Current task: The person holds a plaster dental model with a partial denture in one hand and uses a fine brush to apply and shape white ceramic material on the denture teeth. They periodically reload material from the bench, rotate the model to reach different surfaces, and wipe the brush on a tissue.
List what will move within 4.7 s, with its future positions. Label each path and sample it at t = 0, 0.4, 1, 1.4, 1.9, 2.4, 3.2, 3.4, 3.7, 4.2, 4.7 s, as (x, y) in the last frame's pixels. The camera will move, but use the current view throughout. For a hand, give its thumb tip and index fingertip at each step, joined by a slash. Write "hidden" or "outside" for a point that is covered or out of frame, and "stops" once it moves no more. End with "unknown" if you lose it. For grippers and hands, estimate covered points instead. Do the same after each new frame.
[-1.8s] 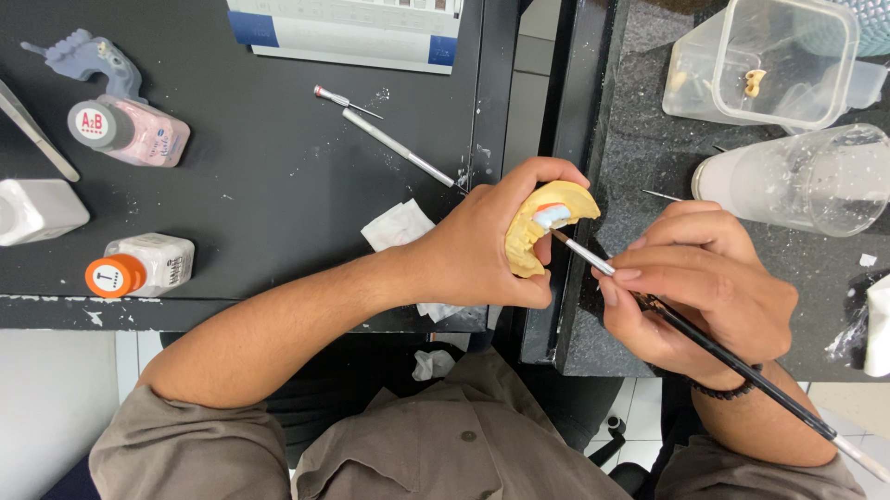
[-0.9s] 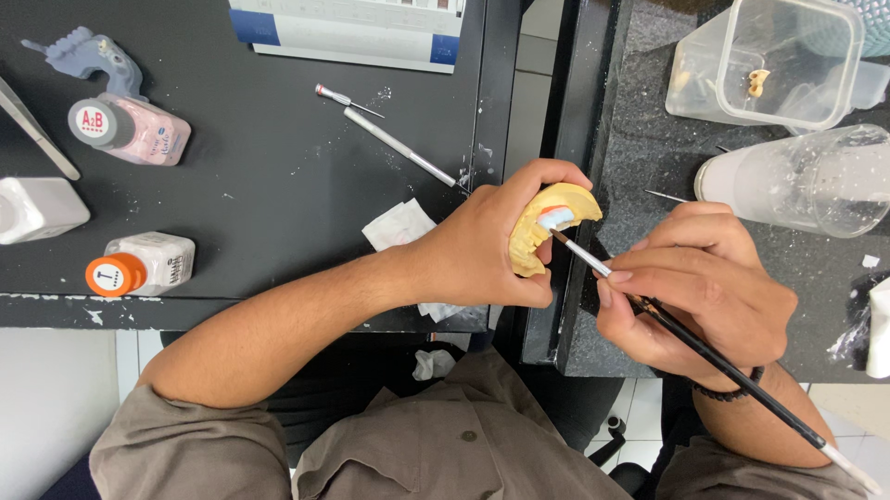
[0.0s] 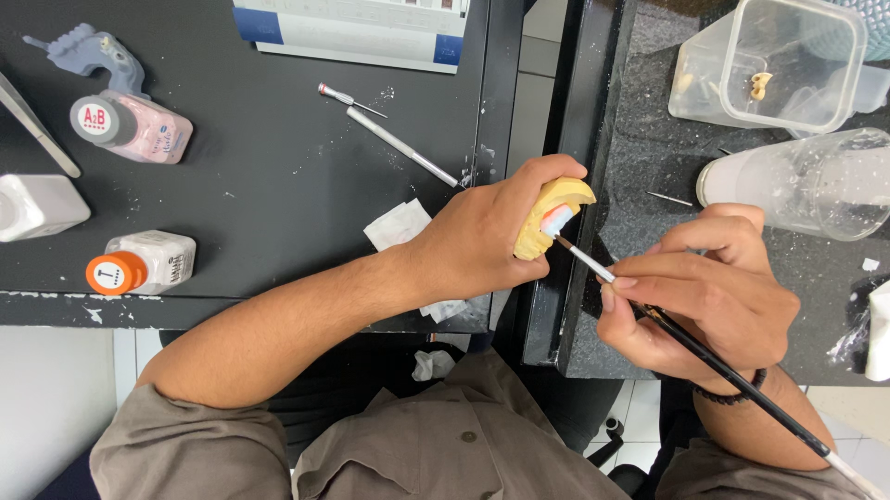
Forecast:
yellow plaster dental model with denture: (549, 215) (550, 216) (550, 216) (551, 219) (551, 219) (551, 220) (550, 219) (550, 224) (548, 223) (549, 223) (537, 170)
fine brush with black handle: (708, 357) (707, 359) (706, 360) (701, 362) (703, 365) (700, 365) (701, 363) (717, 360) (702, 368) (698, 371) (730, 331)
left hand: (545, 260)/(577, 166) (545, 261)/(576, 165) (544, 263)/(577, 168) (544, 273)/(580, 175) (544, 272)/(582, 174) (543, 273)/(582, 174) (543, 270)/(579, 175) (550, 253)/(577, 171) (552, 248)/(569, 167) (551, 251)/(571, 167) (553, 245)/(549, 115)
right hand: (602, 273)/(628, 277) (601, 276)/(626, 280) (604, 278)/(628, 284) (605, 279)/(623, 287) (601, 277)/(620, 288) (602, 276)/(619, 288) (606, 279)/(625, 290) (613, 280)/(636, 285) (603, 283)/(621, 292) (604, 286)/(618, 296) (649, 257)/(679, 256)

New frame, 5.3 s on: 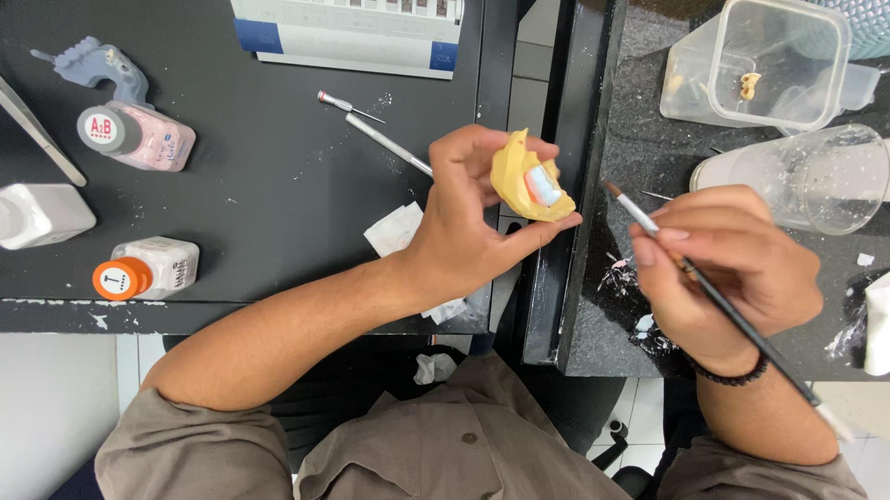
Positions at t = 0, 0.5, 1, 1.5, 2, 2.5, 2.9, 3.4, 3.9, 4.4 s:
yellow plaster dental model with denture: (530, 181) (528, 193) (527, 189) (514, 213) (513, 227) (513, 229) (521, 227) (538, 195) (566, 234) (566, 236)
fine brush with black handle: (723, 306) (645, 282) (786, 302) outside (835, 442) (836, 461) (845, 471) (746, 271) (678, 341) (663, 349)
left hand: (563, 224)/(508, 144) (562, 237)/(496, 163) (549, 233)/(516, 148) (552, 236)/(496, 177) (552, 250)/(496, 200) (551, 252)/(499, 200) (560, 249)/(500, 189) (555, 248)/(552, 143) (562, 290)/(602, 185) (563, 293)/(606, 190)
right hand: (637, 230)/(673, 233) (571, 251)/(611, 212) (796, 280)/(698, 205) outside/(868, 353) (776, 387)/(761, 386) (763, 381)/(754, 380) (789, 387)/(802, 384) (658, 234)/(684, 223) (600, 278)/(623, 274) (585, 288)/(608, 283)

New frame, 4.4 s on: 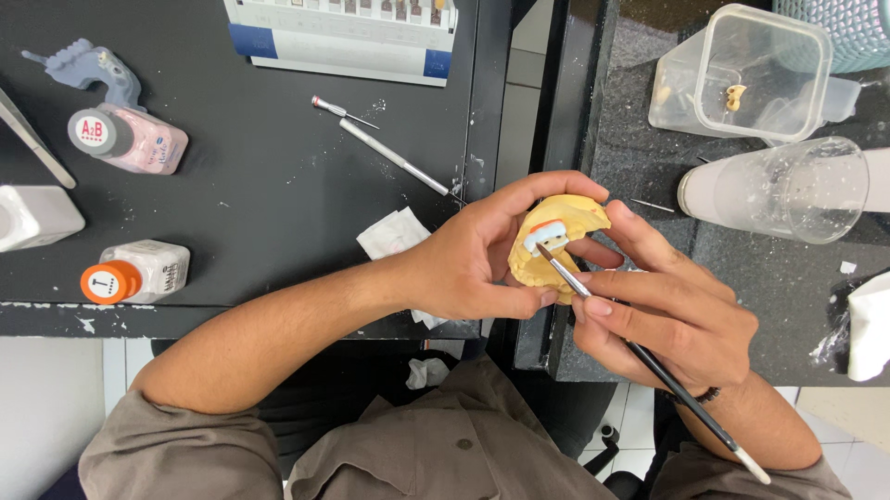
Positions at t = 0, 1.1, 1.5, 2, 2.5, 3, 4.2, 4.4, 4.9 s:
yellow plaster dental model with denture: (555, 244) (553, 246) (552, 247) (552, 242) (522, 209) (524, 237) stops
fine brush with black handle: (648, 358) (657, 362) (657, 364) (693, 353) (727, 330) (679, 349) (675, 355) stops
left hand: (551, 301)/(593, 200) (549, 302)/(591, 204) (545, 301)/(591, 204) (552, 291)/(580, 189) (551, 262)/(555, 165) (542, 273)/(568, 205) (541, 271)/(567, 201) stops
right hand: (573, 297)/(594, 292) (579, 293)/(603, 291) (579, 291)/(602, 289) (616, 285)/(644, 278) (699, 287)/(644, 244) (578, 287)/(608, 289) (572, 285)/(595, 283) stops

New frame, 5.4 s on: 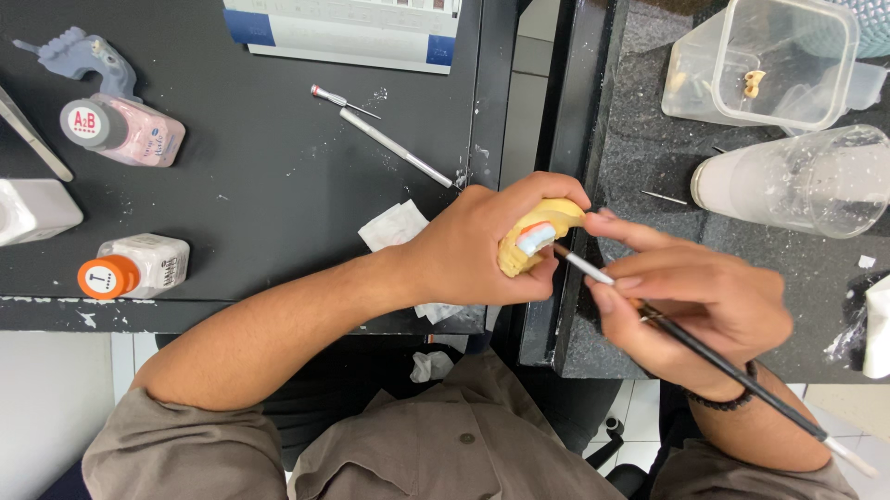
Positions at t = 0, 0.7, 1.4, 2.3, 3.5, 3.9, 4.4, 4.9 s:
yellow plaster dental model with denture: (535, 233) (535, 290) (533, 289) (540, 277) (535, 243) stops
fine brush with black handle: (705, 354) (841, 410) (841, 439) (787, 433) (688, 355) (698, 355) (707, 355) (754, 357)
left hand: (554, 268)/(579, 203) (543, 341)/(597, 288) (548, 342)/(596, 284) (555, 321)/(601, 266) (549, 269)/(591, 203) (551, 271)/(593, 206) stops
right hand: (613, 278)/(640, 279) (792, 372)/(779, 377) (785, 374)/(764, 379) (682, 372)/(716, 368) (583, 301)/(604, 291) (585, 300)/(607, 288) (587, 285)/(611, 282) (666, 301)/(699, 299)

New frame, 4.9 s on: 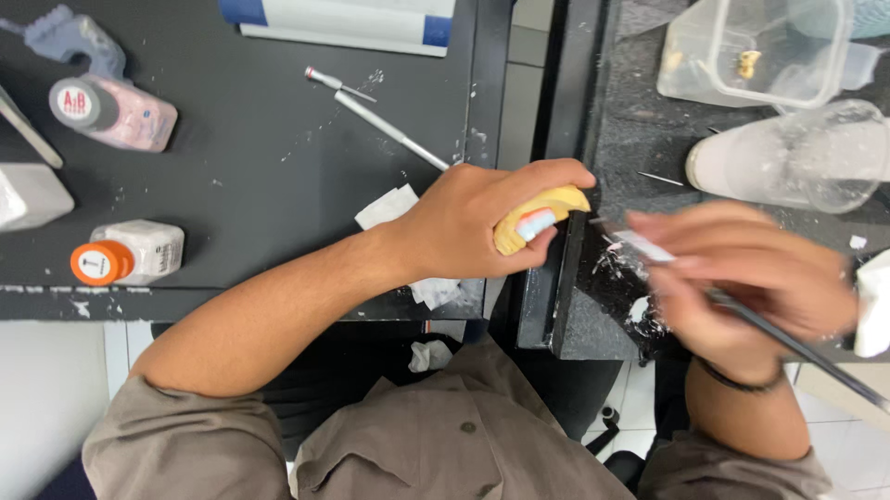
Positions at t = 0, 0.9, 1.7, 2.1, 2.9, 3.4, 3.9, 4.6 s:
yellow plaster dental model with denture: (534, 219) (524, 225) (530, 207) (527, 200) (526, 202) (527, 202) (528, 229) (529, 204)
fine brush with black handle: (751, 317) (861, 368) (723, 306) (686, 313) (672, 319) (673, 324) (727, 302) (678, 325)
left hand: (550, 237)/(586, 176) (549, 241)/(574, 185) (551, 239)/(580, 167) (546, 232)/(573, 152) (548, 233)/(573, 154) (547, 233)/(572, 155) (528, 281)/(586, 224) (544, 231)/(581, 157)
right hand: (664, 267)/(697, 263) (800, 327)/(782, 335) (607, 252)/(641, 249) (581, 252)/(606, 249) (576, 256)/(595, 252) (575, 258)/(596, 253) (639, 242)/(670, 235) (584, 260)/(615, 257)

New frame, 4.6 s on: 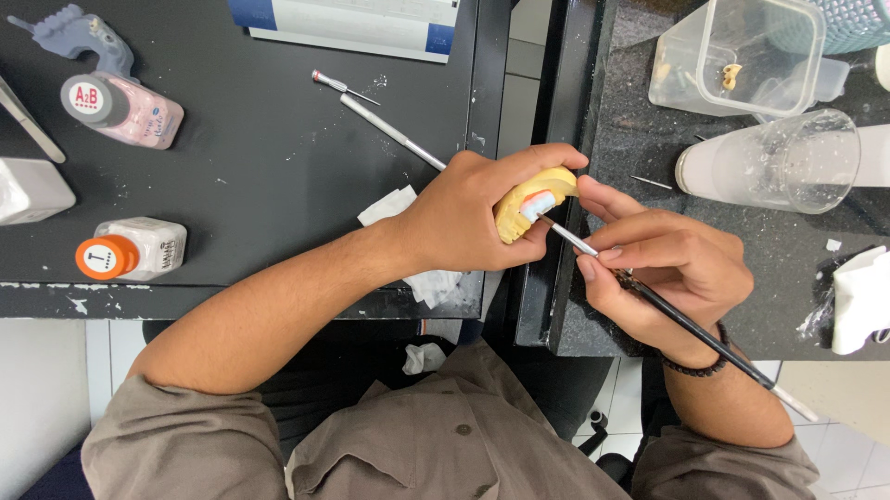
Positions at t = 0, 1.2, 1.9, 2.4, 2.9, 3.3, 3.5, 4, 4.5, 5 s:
yellow plaster dental model with denture: (533, 201) (532, 204) (538, 213) (534, 211) (536, 212) (533, 211) (535, 213) (536, 220) (535, 218) (538, 232)
fine brush with black handle: (672, 312) (674, 319) (688, 300) (679, 323) (677, 323) (677, 323) (682, 324) (687, 329) (689, 327) (718, 294)
left hand: (545, 228)/(583, 158) (542, 232)/(580, 159) (554, 258)/(595, 193) (549, 233)/(589, 164) (546, 240)/(588, 163) (543, 240)/(587, 160) (542, 240)/(592, 160) (537, 251)/(591, 179) (537, 252)/(591, 180) (540, 268)/(599, 215)
right hand: (584, 254)/(614, 250) (582, 255)/(609, 252) (610, 245)/(639, 238) (588, 258)/(621, 258) (584, 258)/(614, 261) (585, 256)/(615, 260) (592, 256)/(621, 259) (595, 258)/(623, 265) (593, 259)/(622, 266) (648, 249)/(682, 248)

